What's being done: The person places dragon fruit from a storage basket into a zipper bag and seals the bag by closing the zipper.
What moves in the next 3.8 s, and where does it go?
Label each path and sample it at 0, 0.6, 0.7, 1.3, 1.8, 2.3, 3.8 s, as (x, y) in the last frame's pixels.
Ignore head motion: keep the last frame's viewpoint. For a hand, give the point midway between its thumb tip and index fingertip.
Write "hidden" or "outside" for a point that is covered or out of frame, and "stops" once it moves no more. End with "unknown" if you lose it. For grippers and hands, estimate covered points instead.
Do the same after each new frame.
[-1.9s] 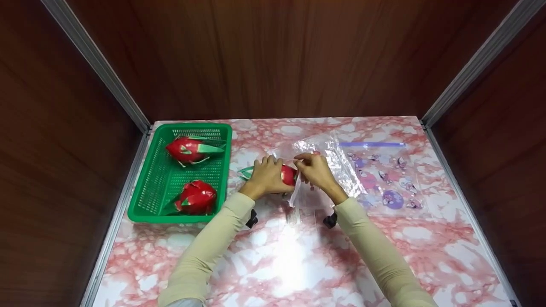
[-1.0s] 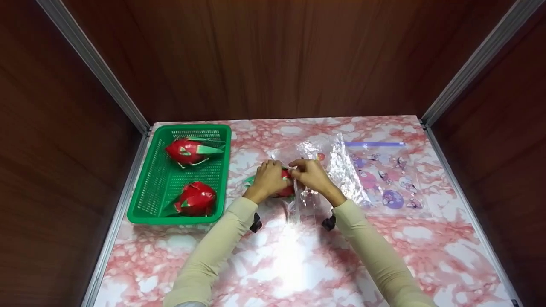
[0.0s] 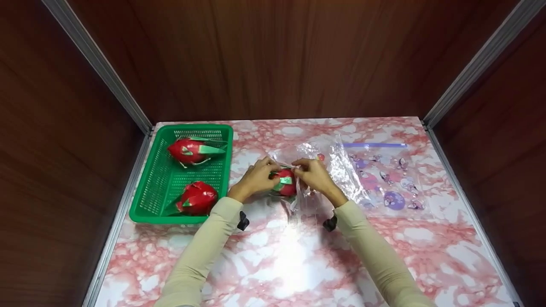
left hand: (286, 172) (281, 179) (280, 177) (275, 176) (275, 170) (276, 173) (285, 171)

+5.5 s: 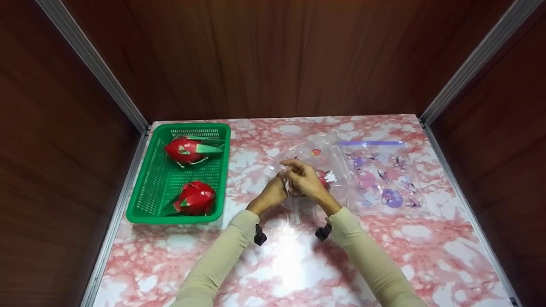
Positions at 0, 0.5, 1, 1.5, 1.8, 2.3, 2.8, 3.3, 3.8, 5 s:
red dragon fruit with green leaves: (316, 182) (320, 181) (321, 181) (320, 181) (325, 180) (328, 185) (329, 184) (321, 186) stops
left hand: (297, 180) (300, 181) (296, 183) (293, 182) (297, 183) (299, 185) (301, 187) (301, 185) (298, 180) (247, 145)
right hand: (287, 166) (290, 164) (291, 161) (291, 163) (288, 164) (288, 164) (290, 163) (289, 167) (290, 165) (298, 151)

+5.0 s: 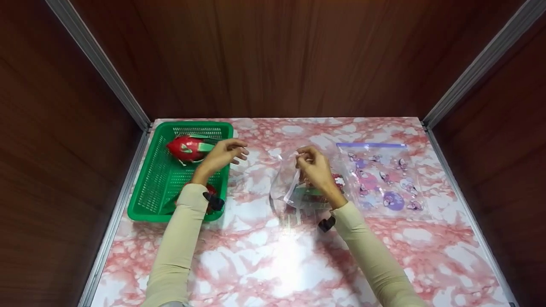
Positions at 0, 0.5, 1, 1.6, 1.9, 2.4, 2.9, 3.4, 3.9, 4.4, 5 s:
red dragon fruit with long green leaves: (188, 148) (188, 148) (188, 148) (189, 148) (189, 148) (190, 152) (192, 153) stops
left hand: (250, 145) (234, 139) (215, 134) (200, 138) (198, 141) (191, 141) (196, 150) (195, 151) (197, 155) (200, 154) (198, 150)
right hand: (301, 152) (307, 147) (313, 143) (317, 144) (317, 145) stops

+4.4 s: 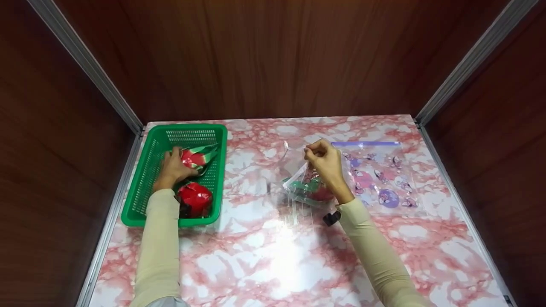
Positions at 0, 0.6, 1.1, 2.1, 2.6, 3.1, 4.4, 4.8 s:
red dragon fruit with long green leaves: (189, 159) (189, 156) (188, 154) (193, 148) (194, 146) (198, 145) (213, 149) (218, 152)
left hand: (195, 156) (192, 153) (192, 150) (197, 145) (198, 143) (202, 143) (218, 146) (224, 150)

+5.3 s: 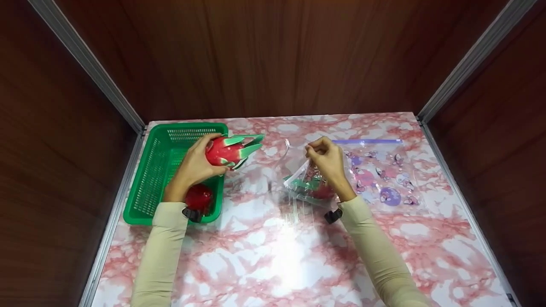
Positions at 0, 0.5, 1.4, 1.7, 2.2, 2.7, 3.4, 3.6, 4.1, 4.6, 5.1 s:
red dragon fruit with long green leaves: (224, 151) (232, 153) (244, 156) (248, 157) (255, 157) (263, 156) (270, 155) (272, 155) (275, 156) (277, 158) (280, 158)
left hand: (230, 149) (239, 149) (250, 154) (255, 154) (262, 155) (268, 154) (275, 153) (277, 154) (281, 154) (285, 150) (287, 148)

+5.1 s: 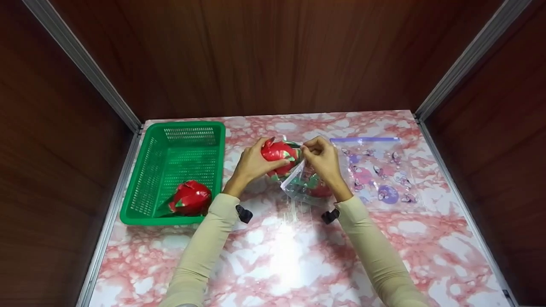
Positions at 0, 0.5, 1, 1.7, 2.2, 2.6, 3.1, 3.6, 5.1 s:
red dragon fruit with long green leaves: (278, 157) (281, 158) (283, 158) (284, 159) (284, 159) (285, 158) (285, 159) (286, 159) (295, 160)
left hand: (285, 147) (290, 149) (292, 150) (291, 153) stops
right hand: (307, 145) (306, 145) (306, 146) (300, 148) (298, 147) (299, 145) (299, 145) (295, 146) (287, 156)

